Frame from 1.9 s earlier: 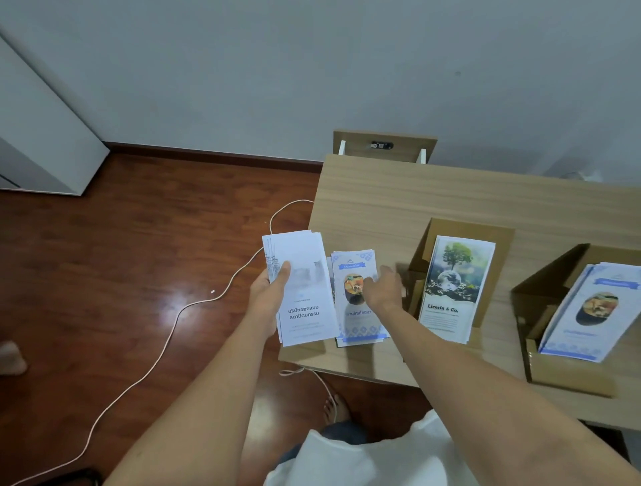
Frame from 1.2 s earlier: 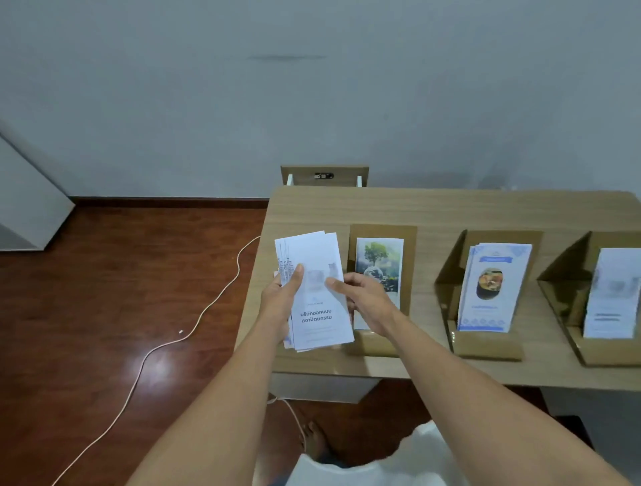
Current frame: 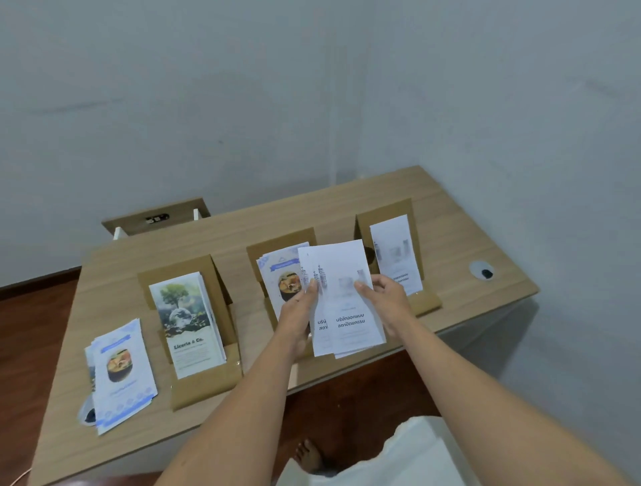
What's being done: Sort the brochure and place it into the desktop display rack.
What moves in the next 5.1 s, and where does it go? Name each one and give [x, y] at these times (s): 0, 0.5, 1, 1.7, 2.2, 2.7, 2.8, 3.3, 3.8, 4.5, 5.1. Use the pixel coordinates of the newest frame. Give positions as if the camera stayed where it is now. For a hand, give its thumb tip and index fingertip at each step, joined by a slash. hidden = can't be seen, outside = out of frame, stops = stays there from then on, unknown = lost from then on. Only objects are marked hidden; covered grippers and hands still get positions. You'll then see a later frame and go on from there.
white brochure with Thai text: [350, 297] [380, 281] [394, 279] [389, 261] [391, 253] [390, 258] [391, 257] [389, 259] [392, 257] [393, 265] [393, 265]
white brochure with Thai text: [319, 301] [356, 283] [374, 280] [367, 272] [361, 293] [359, 298] [359, 299] [359, 299] [363, 287] [321, 302] [149, 373]
left hand: [318, 283]/[326, 284] [359, 266]/[363, 267] [376, 264]/[379, 266] [361, 258]/[364, 263] [349, 281]/[354, 285] [347, 288]/[349, 288] [347, 289]/[349, 289] [348, 289]/[350, 289] [351, 276]/[354, 278] [310, 297]/[314, 298] [139, 377]/[139, 370]
right hand: [355, 284]/[359, 285] [394, 264]/[392, 263] [405, 261]/[403, 256] [413, 242]/[412, 245] [415, 235]/[415, 237] [413, 242]/[414, 245] [415, 241]/[415, 244] [414, 242]/[412, 245] [420, 235]/[420, 239] [332, 288]/[335, 295] [165, 355]/[165, 363]

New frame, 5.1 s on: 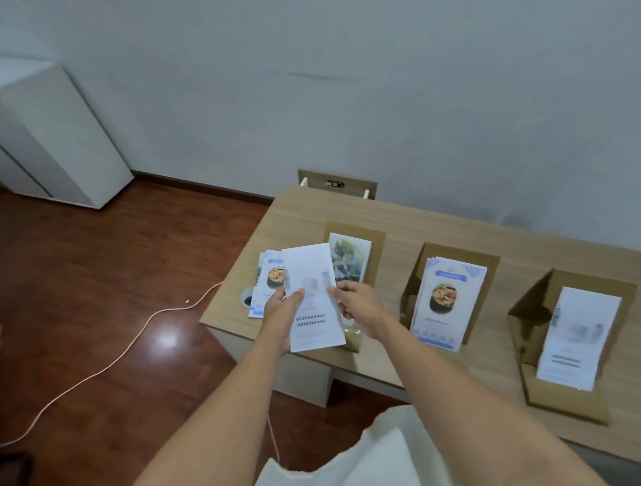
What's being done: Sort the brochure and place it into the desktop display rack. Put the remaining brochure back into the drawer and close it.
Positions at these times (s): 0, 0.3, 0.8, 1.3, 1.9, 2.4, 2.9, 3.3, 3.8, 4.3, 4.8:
white brochure with Thai text: [314, 297] [270, 285] [273, 275] [276, 280] [274, 241] [284, 230] [288, 226] [288, 228] [265, 231] [211, 234] [173, 207]
stack of brochures with blue food cover: [272, 284] [272, 284] [274, 284] [276, 285] [273, 244] hidden hidden hidden hidden hidden hidden
left hand: [306, 295]/[306, 290] [255, 288]/[257, 285] [255, 281]/[260, 274] [259, 275]/[256, 272] [265, 239]/[270, 237] [281, 221]/[280, 218] [282, 223]/[282, 218] [280, 221]/[282, 218] [254, 220]/[258, 218] [200, 221]/[205, 220] [167, 193]/[175, 193]
right hand: [330, 291]/[328, 297] [287, 282]/[287, 283] [287, 279]/[286, 276] [285, 278]/[301, 276] [285, 243]/[285, 245] [296, 227]/[299, 228] [296, 224]/[299, 221] [297, 227]/[301, 226] [276, 214]/[274, 222] [225, 213]/[222, 227] [186, 191]/[179, 200]

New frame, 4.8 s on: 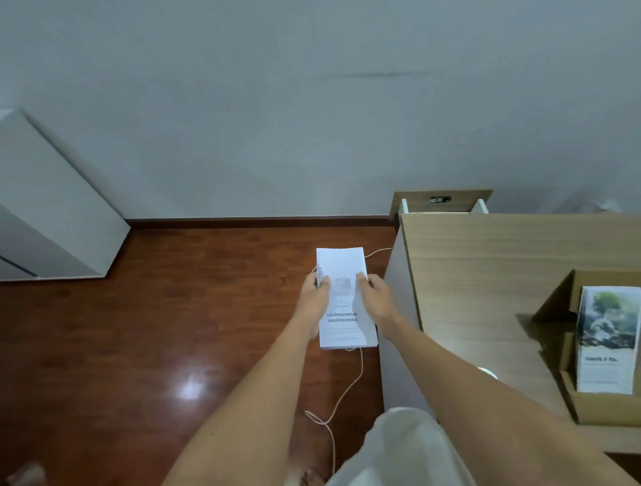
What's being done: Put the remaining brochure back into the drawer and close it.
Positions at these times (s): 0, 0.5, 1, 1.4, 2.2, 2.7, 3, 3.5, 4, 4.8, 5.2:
white brochure with Thai text: [345, 298] [353, 238] [371, 190] [378, 160] [430, 137] [458, 154] [457, 156] [455, 188] [455, 205] [462, 188] [459, 190]
left hand: [326, 278]/[329, 275] [340, 226]/[344, 225] [359, 179]/[363, 180] [370, 151]/[374, 153] [432, 125]/[434, 126] [468, 142]/[473, 149] [473, 147]/[475, 150] [475, 185]/[473, 192] [475, 208]/[471, 213] [518, 236]/[539, 257] [515, 237]/[538, 260]
right hand: [359, 273]/[357, 288] [367, 218]/[361, 230] [385, 171]/[378, 184] [392, 146]/[385, 154] [446, 128]/[438, 140] [474, 148]/[468, 156] [467, 155]/[460, 160] [461, 190]/[449, 189] [458, 211]/[452, 206] [461, 195]/[458, 200] [456, 198]/[455, 197]

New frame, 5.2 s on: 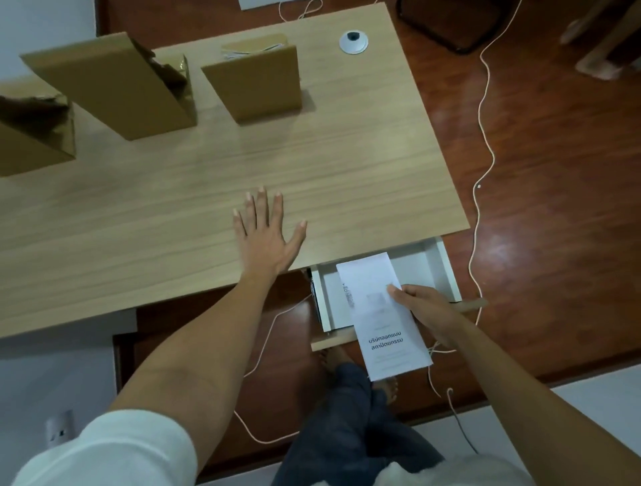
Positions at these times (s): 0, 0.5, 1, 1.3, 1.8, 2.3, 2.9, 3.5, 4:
white brochure with Thai text: [383, 316] [371, 295] [351, 290] [352, 291] [348, 287] [348, 287] hidden hidden hidden
white drawer with wooden front: [388, 290] [388, 290] [388, 290] [388, 290] [388, 285] [387, 279] [367, 252] [348, 242] [348, 242]
left hand: [301, 222]/[275, 194] [296, 221]/[274, 194] [294, 220]/[272, 191] [294, 220]/[272, 192] [294, 219]/[272, 192] [294, 220]/[272, 192] [294, 221]/[273, 193] [294, 220]/[271, 192] [286, 219]/[273, 195]
right hand: [389, 287]/[384, 303] [377, 258]/[374, 271] [359, 273]/[362, 272] [369, 288]/[370, 285] [348, 333]/[350, 287] [353, 319]/[347, 261] [352, 258]/[346, 210] [333, 243]/[339, 204] [292, 218]/[306, 187]

